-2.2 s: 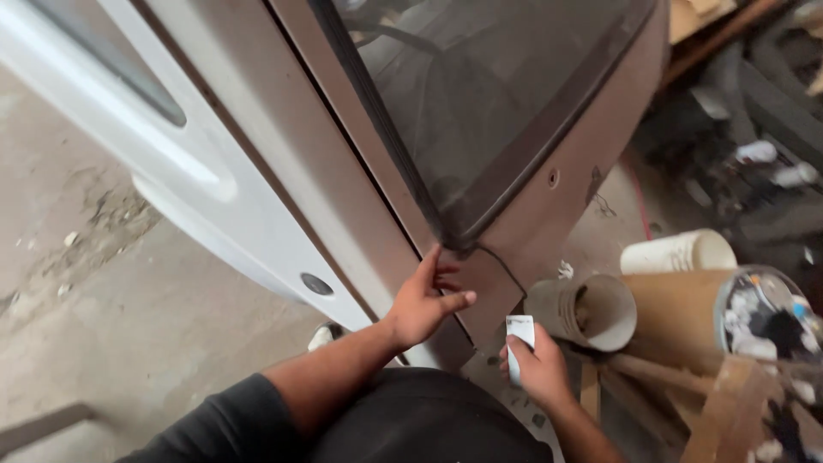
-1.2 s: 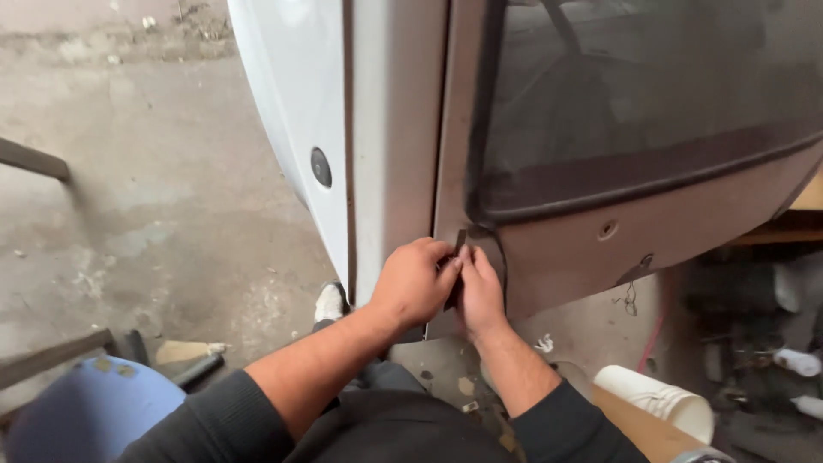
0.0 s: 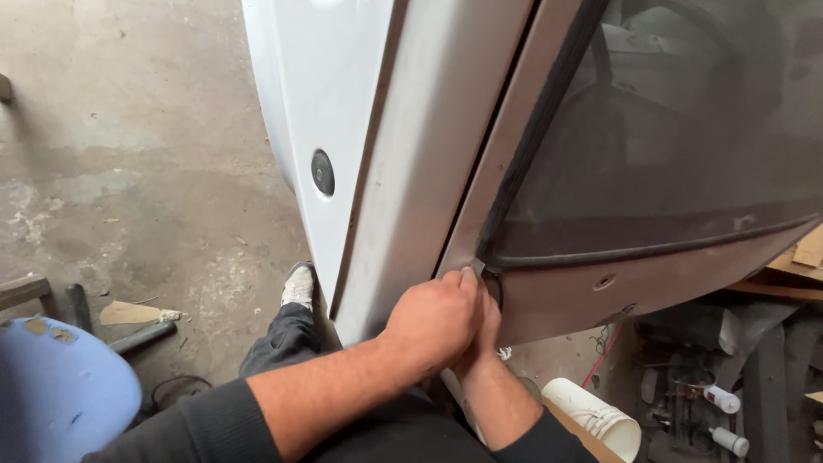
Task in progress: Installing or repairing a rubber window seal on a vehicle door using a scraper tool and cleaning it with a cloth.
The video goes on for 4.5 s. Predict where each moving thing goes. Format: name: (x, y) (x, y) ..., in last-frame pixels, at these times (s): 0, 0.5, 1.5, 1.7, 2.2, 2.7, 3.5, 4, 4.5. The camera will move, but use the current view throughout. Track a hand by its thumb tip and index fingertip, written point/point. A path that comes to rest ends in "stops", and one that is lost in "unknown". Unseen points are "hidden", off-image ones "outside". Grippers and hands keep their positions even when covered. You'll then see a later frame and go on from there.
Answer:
flat metal scraper: (476, 269) (480, 273) (482, 271) (482, 267) (478, 261) (474, 264) (472, 276) (487, 257) (493, 244)
left hand: (468, 307)/(463, 284) (474, 314)/(468, 301) (479, 290)/(465, 296) (481, 284)/(468, 290) (479, 277)/(463, 284) (475, 281)/(458, 288) (478, 290)/(463, 294) (487, 274)/(473, 278) (495, 259)/(480, 264)
right hand: (455, 290)/(434, 281) (475, 286)/(449, 280) (481, 276)/(450, 268) (485, 270)/(447, 263) (485, 267)/(449, 261) (480, 267)/(456, 258) (485, 273)/(463, 249) (494, 263)/(463, 250) (500, 254)/(464, 246)

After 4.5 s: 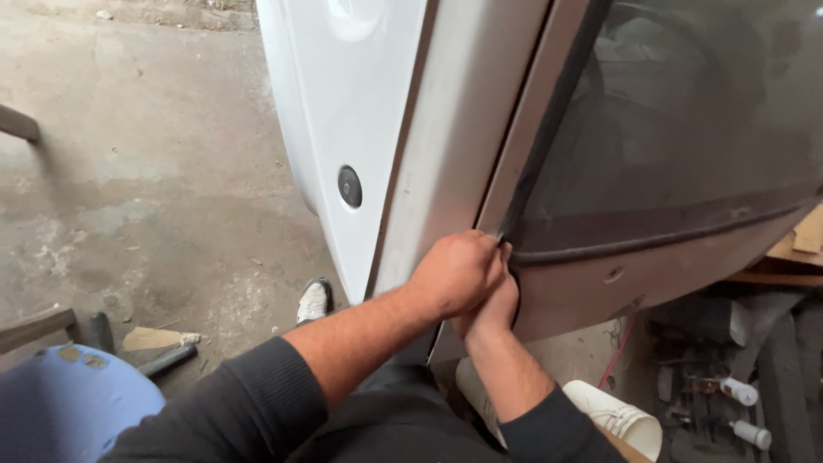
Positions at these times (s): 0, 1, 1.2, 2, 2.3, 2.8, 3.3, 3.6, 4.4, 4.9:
flat metal scraper: (500, 240) (512, 391) (532, 386) (582, 373) (563, 337) (498, 290) (494, 303) (495, 301) (494, 312) (492, 313)
thin black rubber seal strip: (518, 293) (518, 293) (518, 293) (499, 310) (491, 313) hidden hidden hidden (464, 353) (462, 357)
left hand: (503, 252)/(489, 259) (455, 274)/(464, 218) (466, 288)/(460, 235) (469, 262)/(458, 238) (473, 275)/(463, 242) (484, 291)/(479, 255) (474, 301)/(476, 260) (478, 301)/(485, 263) (470, 282)/(467, 272) (471, 285)/(467, 274)
right hand: (507, 250)/(472, 244) (529, 365)/(510, 398) (544, 356)/(532, 390) (571, 373)/(575, 378) (547, 340)/(535, 325) (480, 297)/(480, 282) (479, 306)/(478, 287) (479, 306)/(480, 294) (474, 316)/(477, 306) (471, 315)/(473, 306)

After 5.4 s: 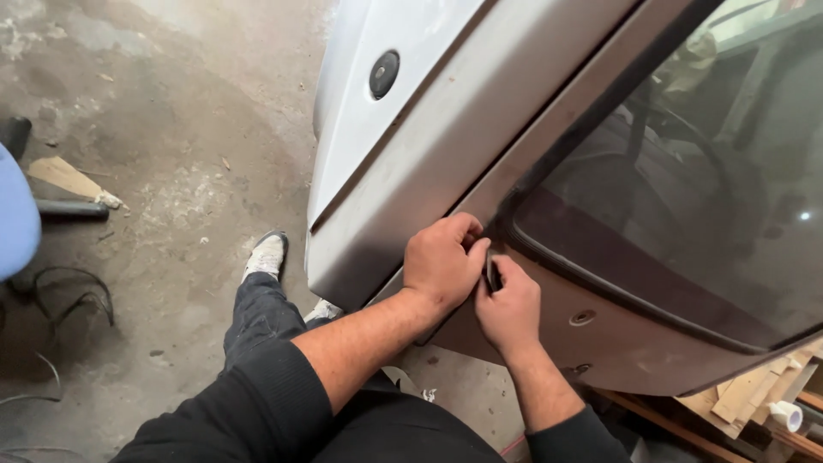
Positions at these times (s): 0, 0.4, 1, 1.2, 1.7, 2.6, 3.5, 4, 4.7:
flat metal scraper: (491, 271) (514, 292) (485, 240) (488, 238) (486, 239) (487, 223) (508, 275) (495, 244) (495, 235)
thin black rubber seal strip: (430, 336) (446, 317) (466, 295) (468, 297) (465, 302) (472, 283) (481, 263) (469, 282) (470, 282)
left hand: (484, 240)/(477, 232) (489, 253)/(485, 230) (468, 225)/(479, 227) (464, 222)/(482, 229) (469, 221)/(481, 217) (467, 194)/(487, 208) (451, 184)/(492, 208) (456, 184)/(493, 219) (453, 186)/(494, 220)
right hand: (479, 272)/(486, 260) (517, 291)/(517, 279) (471, 244)/(488, 245) (477, 237)/(489, 242) (479, 234)/(490, 244) (480, 215)/(489, 226) (486, 277)/(512, 276) (480, 251)/(497, 237) (477, 235)/(503, 229)

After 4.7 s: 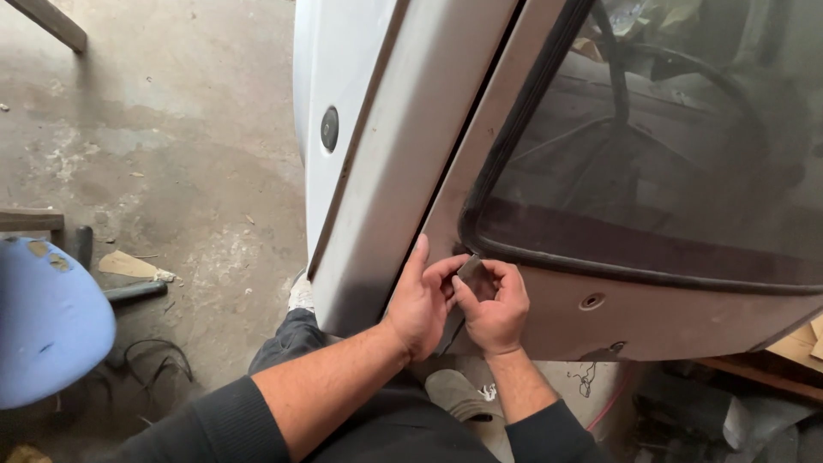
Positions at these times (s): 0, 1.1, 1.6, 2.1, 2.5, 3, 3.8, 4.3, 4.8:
flat metal scraper: (475, 275) (554, 247) (486, 344) (519, 338) (494, 297) (482, 295) stops
thin black rubber seal strip: (455, 329) (484, 296) (460, 312) (462, 312) (470, 342) (461, 333) (465, 337) (481, 336) (480, 334)
left hand: (418, 241)/(473, 258) (426, 233)/(478, 243) (411, 239)/(466, 251) (428, 269)/(466, 272) (439, 290)/(471, 284) (434, 293)/(460, 283) (453, 294)/(464, 277) (428, 297)/(474, 274) (429, 296)/(483, 277)
right hand: (456, 279)/(482, 267) (523, 238)/(558, 233) (467, 354)/(491, 330) (507, 351)/(517, 323) (483, 312)/(499, 290) (465, 301)/(492, 286) (470, 302)/(493, 289) (473, 304)/(490, 293) (475, 305)/(491, 298)

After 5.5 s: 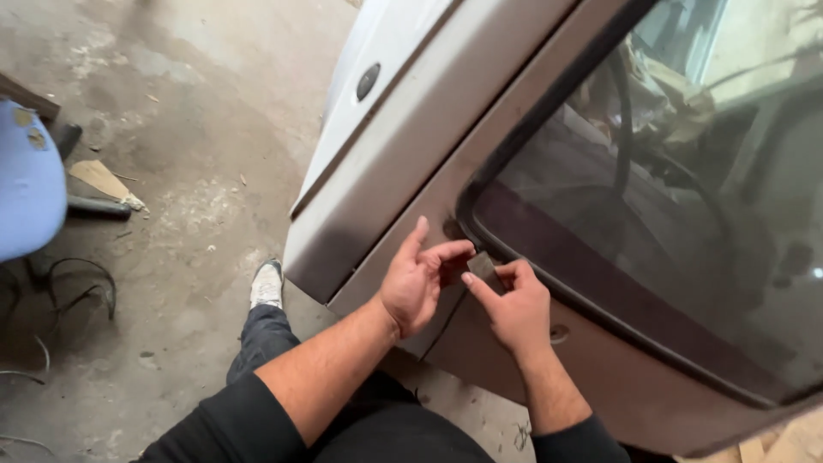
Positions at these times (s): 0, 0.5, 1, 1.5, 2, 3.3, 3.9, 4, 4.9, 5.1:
flat metal scraper: (485, 273) (482, 271) (472, 281) (683, 241) (486, 285) (512, 251) (508, 294) (502, 294) (481, 283) (481, 278)
thin black rubber seal strip: (453, 313) (451, 313) (444, 322) (469, 297) (462, 312) (467, 301) (478, 323) (474, 330) stops
left hand: (420, 225)/(473, 245) (417, 224)/(472, 251) (413, 232)/(467, 255) (430, 241)/(481, 253) (416, 235)/(475, 252) (426, 239)/(475, 253) (432, 244)/(483, 264) (433, 242)/(483, 263) (429, 240)/(476, 263) (427, 238)/(477, 260)
right hand: (469, 280)/(494, 280) (466, 280)/(489, 284) (452, 279)/(485, 273) (655, 212)/(678, 228) (497, 278)/(487, 297) (538, 256)/(523, 258) (496, 306)/(524, 292) (487, 305)/(512, 286) (463, 282)/(486, 292) (465, 279)/(477, 292)

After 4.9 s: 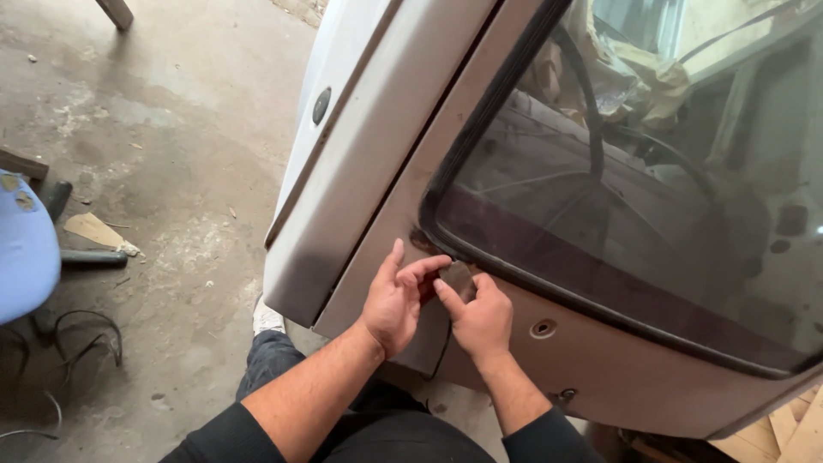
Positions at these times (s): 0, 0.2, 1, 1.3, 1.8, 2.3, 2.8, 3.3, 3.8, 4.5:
flat metal scraper: (458, 280) (457, 275) (460, 278) (494, 282) (475, 296) (463, 277) (460, 279) (475, 276) (480, 278) (484, 269)
thin black rubber seal strip: (449, 331) (450, 330) (453, 332) (456, 313) (450, 318) (445, 322) (451, 334) (469, 326) stops
left hand: (396, 245)/(450, 261) (395, 243)/(449, 258) (398, 260)/(451, 258) (398, 253)/(448, 253) (380, 243)/(438, 244) (388, 247)/(442, 249) (392, 250)/(452, 256) (414, 263)/(461, 255) (411, 259)/(456, 253) (406, 261)/(453, 256)
right hand: (439, 282)/(465, 289) (440, 278)/(456, 290) (446, 286)/(465, 291) (476, 299)/(513, 294) (457, 316)/(485, 308) (447, 291)/(473, 302) (443, 282)/(468, 284) (459, 279)/(489, 282) (465, 289)/(489, 298) (466, 260)/(499, 264)

